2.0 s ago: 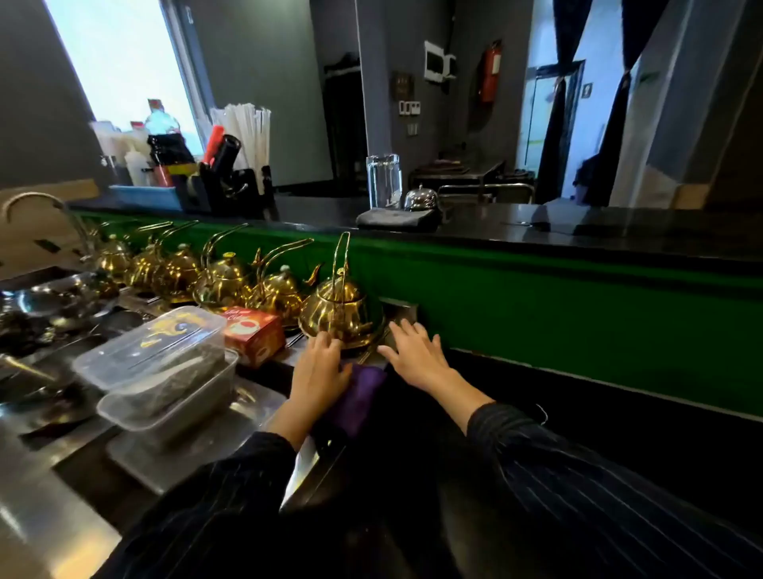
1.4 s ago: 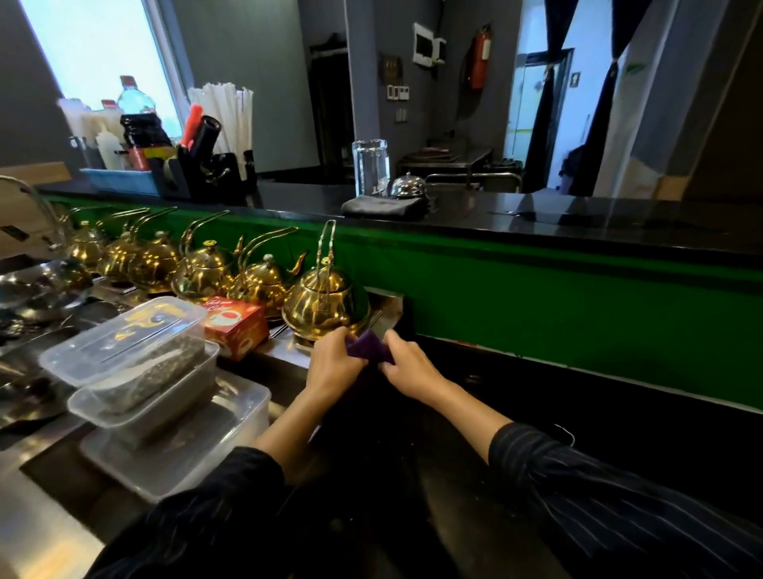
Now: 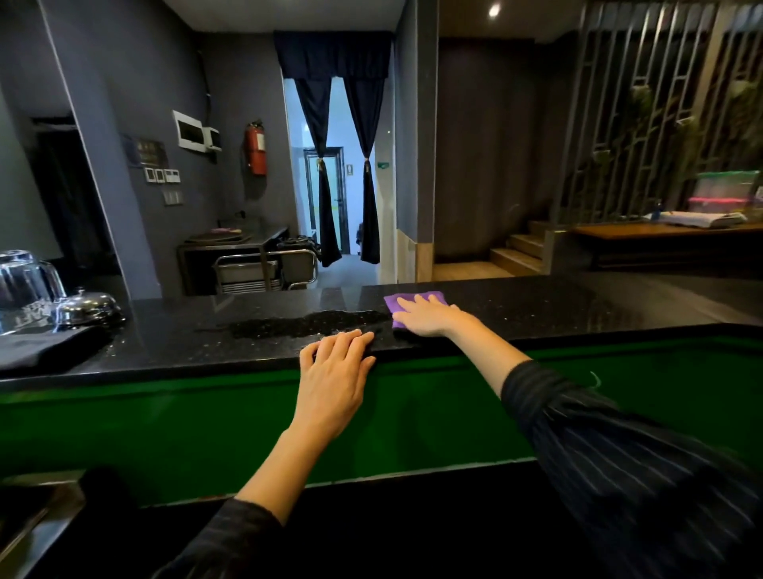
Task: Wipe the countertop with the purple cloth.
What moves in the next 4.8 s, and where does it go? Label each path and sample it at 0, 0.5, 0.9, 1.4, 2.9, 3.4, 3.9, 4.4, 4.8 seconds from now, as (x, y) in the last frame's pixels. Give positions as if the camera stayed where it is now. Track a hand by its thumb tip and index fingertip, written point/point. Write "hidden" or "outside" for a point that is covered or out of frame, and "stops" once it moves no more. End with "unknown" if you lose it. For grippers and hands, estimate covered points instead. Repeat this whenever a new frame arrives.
purple cloth: (416, 308) (404, 305) (381, 300) (345, 294) (247, 315) (238, 321) (229, 320) (175, 333) (153, 341)
left hand: (372, 358)/(369, 337) (280, 383)/(283, 344) (286, 382)/(289, 337) (285, 389)/(290, 335) (179, 375)/(187, 323) (180, 374)/(185, 324) (177, 375)/(156, 351) (162, 387)/(144, 354) (104, 435)/(114, 355)
right hand: (398, 313)/(402, 297) (363, 307)/(383, 288) (362, 306)/(365, 291) (349, 297)/(338, 292) (242, 318)/(239, 303) (220, 328)/(220, 313) (217, 326)/(212, 313) (167, 341)/(164, 325) (149, 350)/(143, 338)

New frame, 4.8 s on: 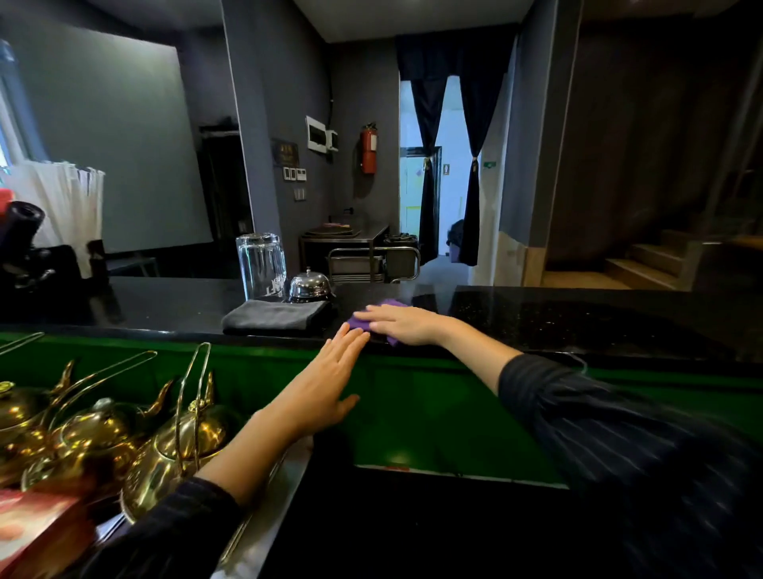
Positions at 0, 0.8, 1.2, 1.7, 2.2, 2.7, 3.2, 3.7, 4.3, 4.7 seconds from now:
purple cloth: (380, 320) (519, 317) (580, 328) (643, 327) (612, 323) (527, 302) (465, 296) (465, 299) (402, 307) (358, 311)
left hand: (360, 396)/(367, 328) (411, 387)/(413, 337) (516, 328)/(511, 333) (576, 328)/(571, 316) (570, 331)/(566, 315) (572, 326)/(550, 321) (525, 330)/(498, 324) (472, 353)/(443, 328) (445, 356)/(431, 324) (386, 393)/(367, 328)
right hand: (379, 328)/(366, 316) (486, 312)/(480, 301) (553, 323)/(533, 310) (630, 326)/(599, 311) (602, 321)/(573, 311) (521, 306)/(502, 295) (457, 302)/(453, 294) (463, 301)/(453, 290) (407, 313)/(386, 302) (354, 321)/(341, 308)

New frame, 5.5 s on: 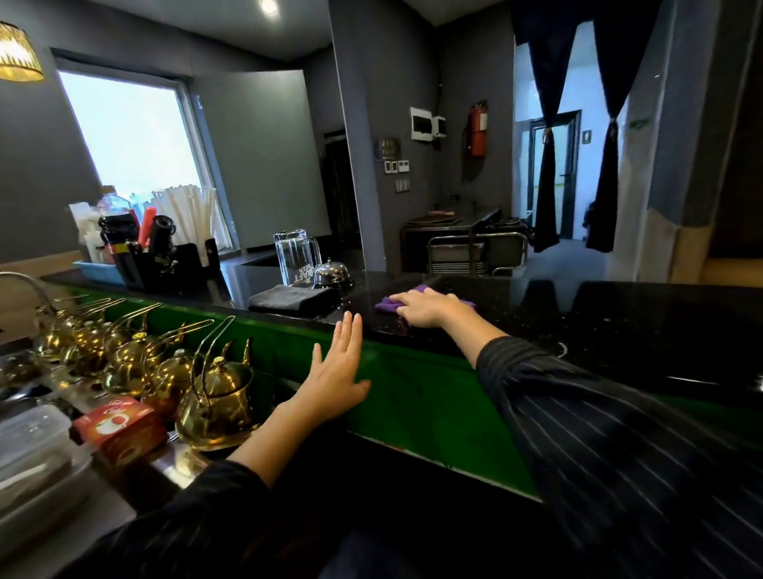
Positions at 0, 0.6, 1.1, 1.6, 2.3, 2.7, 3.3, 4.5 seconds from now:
purple cloth: (420, 302) (563, 324) (728, 332) (677, 313) (558, 300) (461, 285) (418, 299) (397, 300)
left hand: (367, 381)/(356, 312) (486, 380)/(493, 322) (632, 344)/(620, 322) (566, 328)/(562, 313) (496, 315)/(492, 314) (447, 318)/(455, 310) (371, 354)/(363, 308) (345, 364)/(351, 308)
right hand: (400, 309)/(388, 297) (534, 320)/(528, 303) (689, 331)/(671, 307) (662, 313)/(649, 297) (558, 302)/(544, 286) (447, 294)/(451, 278) (391, 303)/(392, 291) (384, 303)/(385, 291)

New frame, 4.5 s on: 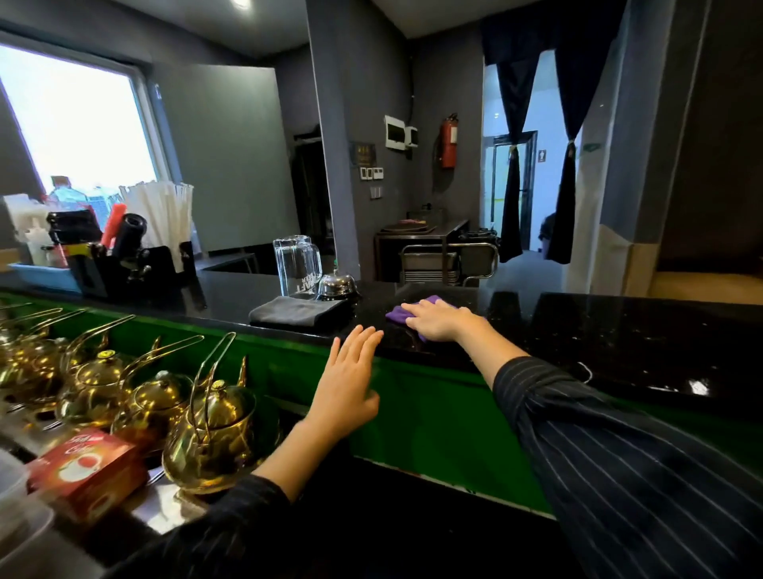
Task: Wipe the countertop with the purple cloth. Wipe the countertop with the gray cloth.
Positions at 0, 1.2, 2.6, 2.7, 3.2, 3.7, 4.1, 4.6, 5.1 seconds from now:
purple cloth: (418, 314) (387, 300) (573, 320) (565, 331) (531, 461) outside outside outside (253, 553)
left hand: (373, 385)/(379, 324) (368, 388)/(376, 321) (485, 336)/(484, 319) (484, 335)/(475, 320) (458, 400)/(489, 403) outside/(290, 577) (159, 574)/(169, 539) (158, 575)/(169, 546) (248, 374)/(260, 351)
right hand: (407, 318)/(403, 304) (384, 326)/(366, 314) (520, 324)/(514, 306) (506, 333)/(498, 313) (452, 425)/(459, 383) outside/(315, 532) outside/(217, 544) outside/(220, 558) (286, 374)/(280, 365)

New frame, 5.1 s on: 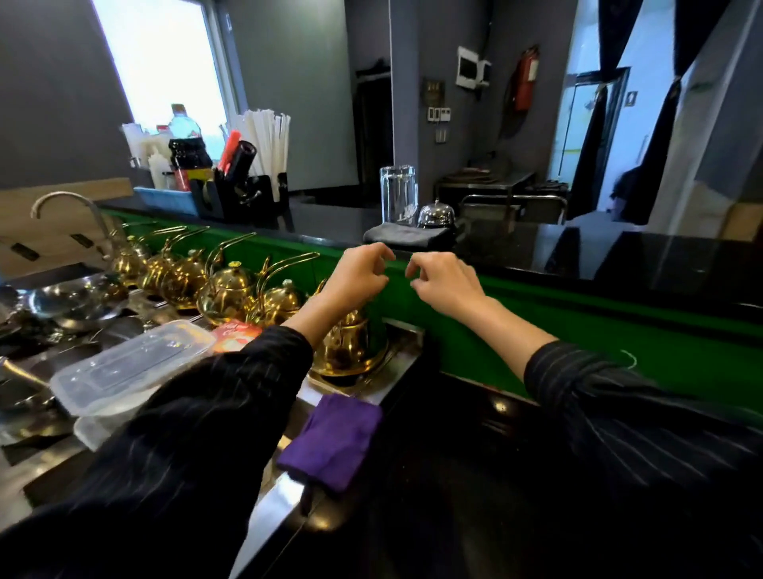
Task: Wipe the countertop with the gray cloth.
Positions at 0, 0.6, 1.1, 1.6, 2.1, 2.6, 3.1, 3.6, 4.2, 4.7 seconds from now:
gray cloth: (408, 236) (402, 239) (416, 226) (485, 238) (477, 246) (474, 253) (500, 248) (502, 227) (523, 226) (508, 241)
left hand: (382, 278)/(391, 260) (390, 257)/(393, 231) (389, 236)/(396, 237) (467, 253)/(469, 235) (477, 244)/(473, 239) (484, 251)/(482, 236) (511, 257)/(511, 248) (518, 230)/(513, 219) (539, 228)/(535, 218) (520, 241)/(520, 228)
right hand: (416, 281)/(409, 273) (404, 256)/(415, 236) (434, 234)/(436, 225) (459, 218)/(458, 207) (496, 237)/(505, 236) (519, 255)/(521, 245) (524, 257)/(534, 252) (529, 259)/(537, 252) (563, 260)/(571, 264) (615, 264)/(621, 271)

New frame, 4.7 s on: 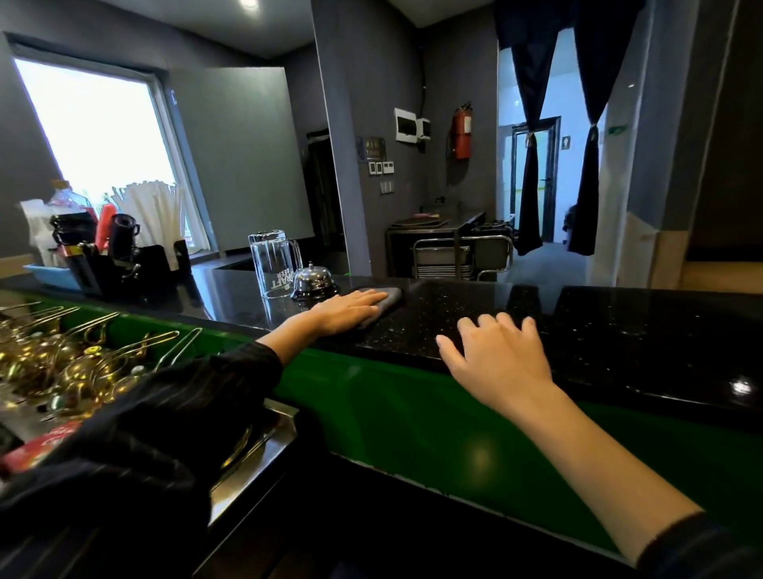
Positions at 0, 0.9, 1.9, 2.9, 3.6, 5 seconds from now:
gray cloth: (370, 307) (460, 339) (498, 302) (488, 310) (567, 319) (687, 350)
left hand: (376, 308)/(383, 292) (476, 342)/(479, 319) (518, 305)/(517, 290) (504, 309)/(505, 294) (592, 323)/(586, 304) (727, 352)/(701, 326)
right hand: (444, 336)/(465, 340) (478, 376)/(518, 346) (492, 384)/(511, 333) (614, 357)/(611, 345) (683, 363)/(663, 360) outside

